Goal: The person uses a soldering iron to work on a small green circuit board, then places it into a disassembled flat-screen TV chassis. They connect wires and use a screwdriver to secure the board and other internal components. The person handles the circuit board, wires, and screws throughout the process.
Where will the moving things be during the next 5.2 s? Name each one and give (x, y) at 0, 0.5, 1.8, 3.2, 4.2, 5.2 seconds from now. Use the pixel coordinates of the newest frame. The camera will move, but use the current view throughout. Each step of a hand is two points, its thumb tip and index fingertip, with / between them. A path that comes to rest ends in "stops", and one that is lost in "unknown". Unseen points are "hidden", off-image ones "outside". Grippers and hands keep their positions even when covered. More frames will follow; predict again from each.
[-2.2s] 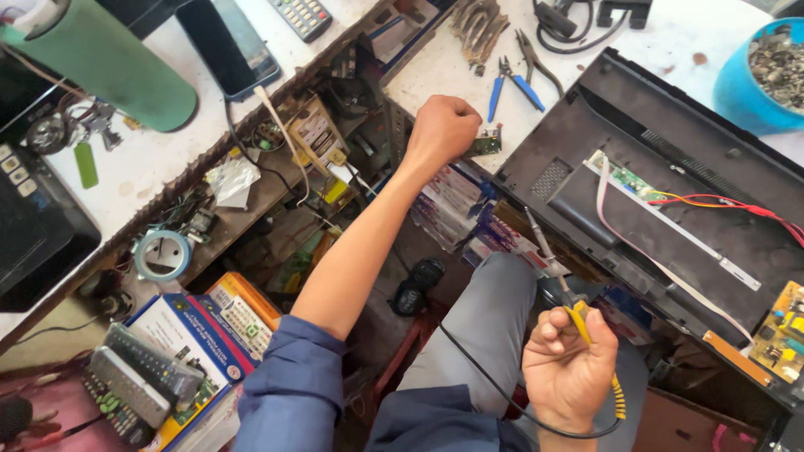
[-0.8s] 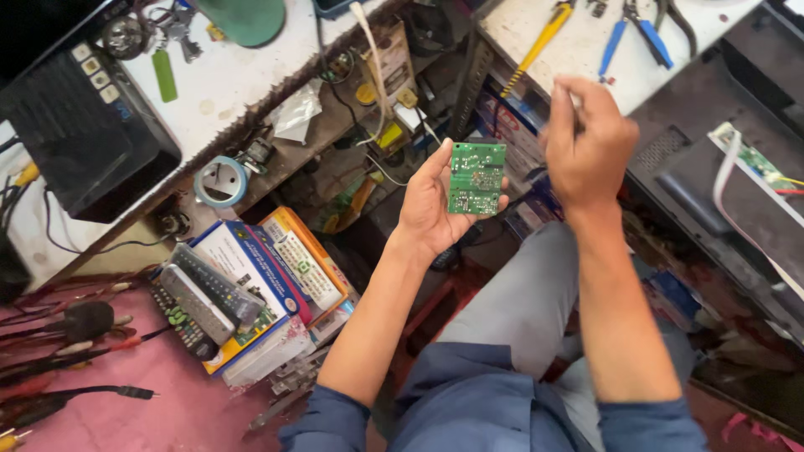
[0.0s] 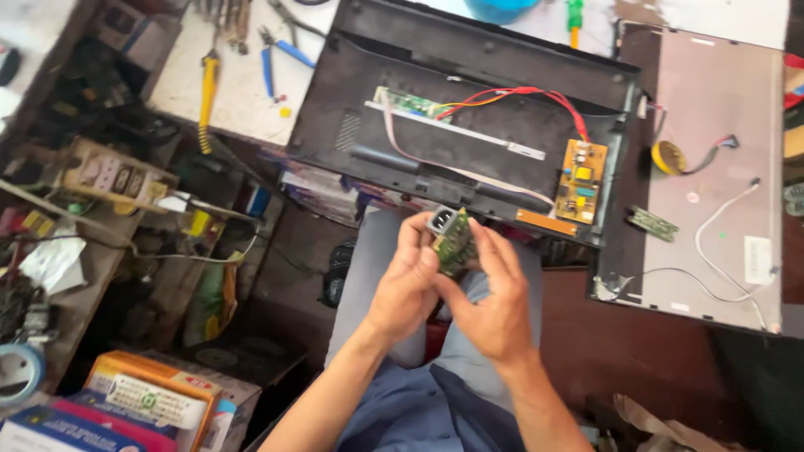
small green circuit board: (454, 242) (577, 134) (505, 76) stops
green-handled screwdriver: (575, 23) (575, 23) hidden (610, 83) (609, 77) (610, 106)
left hand: (435, 251)/(442, 214) (487, 223)/(486, 188) (494, 159)/(494, 119) (554, 143)/(571, 136) (562, 147)/(566, 135) (532, 159)/(536, 147)
right hand: (432, 276)/(469, 215) (590, 166)/(564, 120) unknown

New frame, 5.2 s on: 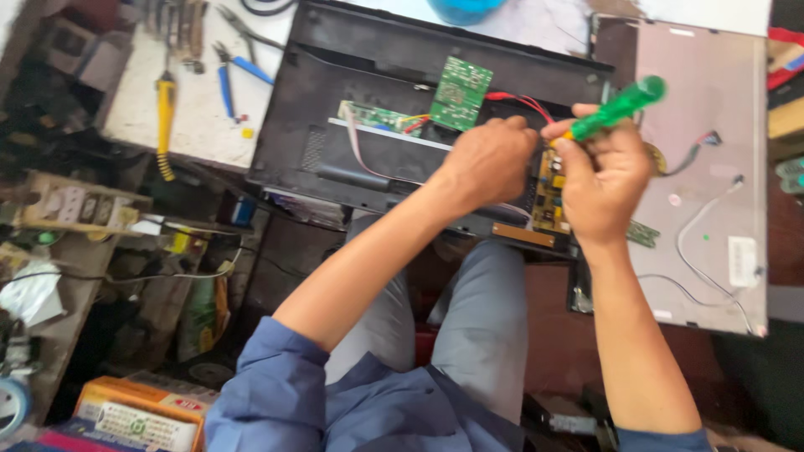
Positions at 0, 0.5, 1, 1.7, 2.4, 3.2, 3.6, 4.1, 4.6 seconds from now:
green-handled screwdriver: (588, 126) (603, 141) (623, 161) (540, 142) (534, 133) (533, 131) (532, 129) (546, 122) (545, 123)
left hand: (517, 165)/(521, 152) (270, 113)/(256, 116) (185, 124)/(179, 121) (457, 184)/(487, 161) (459, 181)/(487, 158) (500, 164)/(499, 156) (508, 170)/(494, 162) (492, 169)/(494, 152) (487, 163)/(486, 155)

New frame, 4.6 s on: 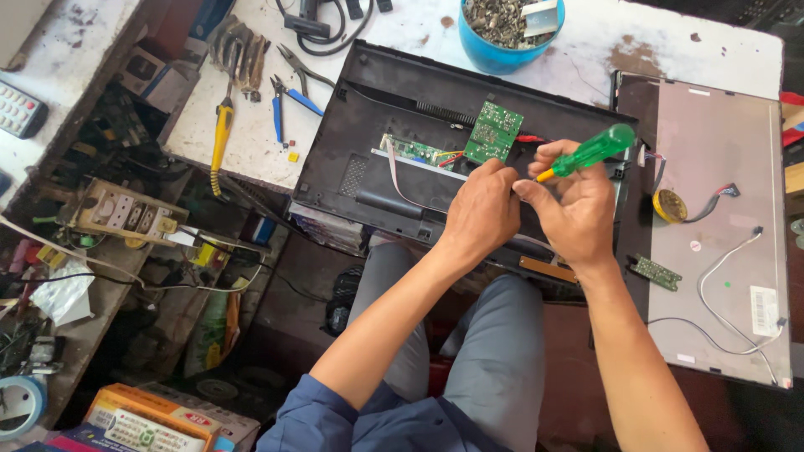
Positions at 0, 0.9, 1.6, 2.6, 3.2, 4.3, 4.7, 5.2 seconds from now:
small green circuit board: (494, 133) (494, 133) (494, 133) (494, 133) (494, 133) (537, 172) (541, 182) (549, 176)
green-handled screwdriver: (572, 162) (566, 161) (571, 170) (547, 218) (693, 122) (701, 133) stops
small metal bracket: (527, 207) (527, 207) (527, 207) (475, 233) (479, 213) (528, 207) (537, 217) (563, 218)
left hand: (514, 196)/(513, 189) (535, 187)/(529, 185) (282, 152)/(276, 148) (475, 230)/(483, 215) (472, 216)/(477, 197) (518, 210)/(518, 193) (509, 191)/(500, 157) (523, 195)/(521, 153)
right hand: (524, 187)/(551, 151) (573, 149)/(584, 135) (561, 200)/(564, 182) (517, 245)/(532, 223) (693, 135)/(701, 126) (539, 223)/(542, 154) (544, 215)/(554, 204) (576, 220)/(580, 206)

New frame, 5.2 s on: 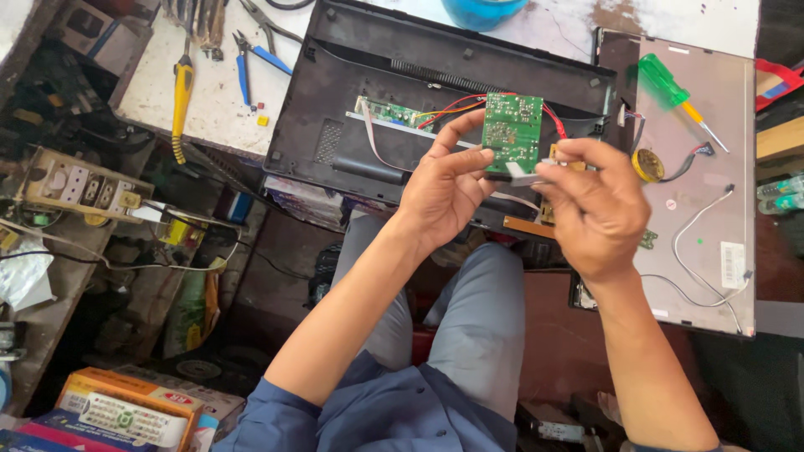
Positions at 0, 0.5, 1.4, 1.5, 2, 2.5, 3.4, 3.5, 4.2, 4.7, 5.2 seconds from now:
small green circuit board: (513, 133) (515, 144) (508, 158) (509, 158) (539, 125) (525, 135) (514, 112) stops
small metal bracket: (525, 176) (528, 167) (532, 192) (530, 192) (531, 168) (517, 170) (506, 148) stops
left hand: (487, 155)/(485, 112) (496, 146)/(485, 125) (527, 160)/(495, 145) (524, 160)/(494, 145) (522, 123)/(512, 102) (514, 130)/(495, 127) (497, 109)/(489, 103) (498, 109)/(491, 102) (494, 112)/(488, 106) (495, 112)/(486, 102) (488, 88)/(490, 85)
right hand: (540, 180)/(543, 163) (544, 175)/(553, 166) (542, 207)/(548, 204) (533, 213)/(543, 201) (570, 135)/(566, 116) (542, 134)/(540, 138) (526, 115)/(528, 114) (525, 113)/(528, 114) (523, 116)/(529, 114) (526, 118)/(530, 124) (526, 121)/(528, 128)

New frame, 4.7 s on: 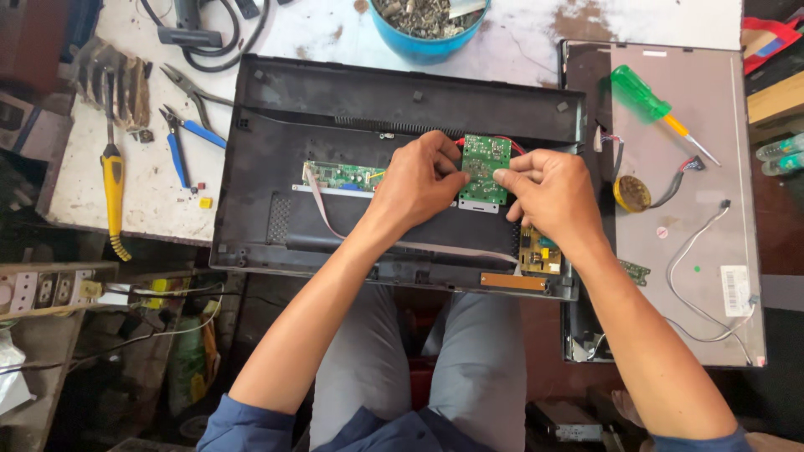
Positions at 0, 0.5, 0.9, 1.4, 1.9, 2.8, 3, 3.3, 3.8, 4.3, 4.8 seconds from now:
small green circuit board: (485, 169) (483, 171) (481, 169) (482, 172) (482, 173) (483, 181) (480, 180) (479, 174) (479, 174) (480, 165) (542, 132)
small metal bracket: (479, 205) (478, 208) (475, 206) (477, 209) (477, 210) (475, 218) (472, 217) (471, 213) (471, 213) (475, 204) (535, 176)
red wire bundle: (460, 142) (460, 142) (460, 142) (452, 141) (454, 143) (448, 161) (450, 159) (449, 155) (516, 156) (453, 148) (470, 147)
left hand: (462, 174)/(451, 162) (451, 147)/(453, 143) (470, 173)/(453, 163) (438, 164)/(435, 147) (430, 160)/(435, 147) (442, 166)/(442, 160) (448, 163)/(447, 158) (450, 159)/(453, 151) (455, 154)/(455, 134) (446, 158)/(450, 139) (455, 156)/(457, 143)
right hand: (499, 174)/(506, 176) (500, 177)/(503, 180) (500, 177)/(503, 179) (516, 164)/(526, 146) (498, 172)/(508, 151) (508, 180)/(510, 162) (509, 180)/(508, 160) (519, 165)/(527, 149) (522, 162)/(520, 150) (500, 174)/(500, 165) (564, 148)/(566, 133)

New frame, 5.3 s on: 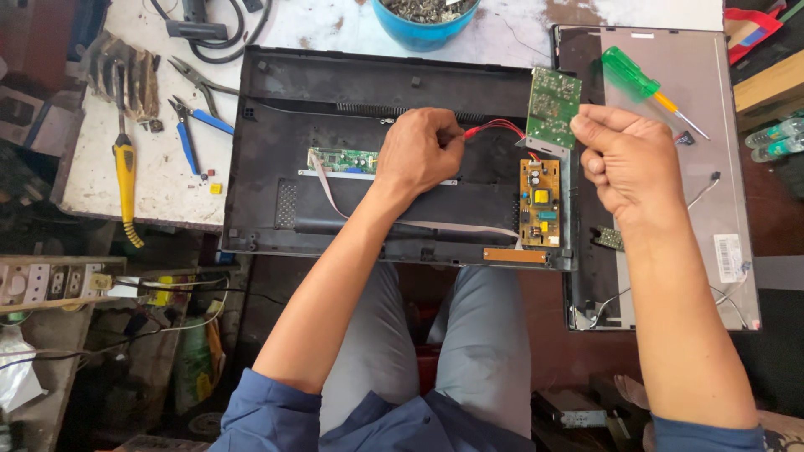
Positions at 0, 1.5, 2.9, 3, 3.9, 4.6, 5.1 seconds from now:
small green circuit board: (553, 108) (480, 141) (477, 145) stops
small metal bracket: (545, 147) (479, 176) (473, 182) stops
red wire bundle: (472, 132) (451, 133) (448, 131) (449, 131) (448, 129) (447, 124) (445, 123)
left hand: (457, 137)/(453, 135) (441, 130)/(450, 127) (461, 148)/(445, 133) (463, 154)/(441, 146) (459, 174)/(445, 163) (457, 164)/(445, 158) (458, 166)/(442, 159)
right hand: (576, 119)/(574, 111) (500, 147)/(498, 141) (495, 166)/(496, 148) (495, 167)/(496, 149) (494, 167)/(495, 153) (497, 157)/(494, 153) (492, 159)/(492, 151)

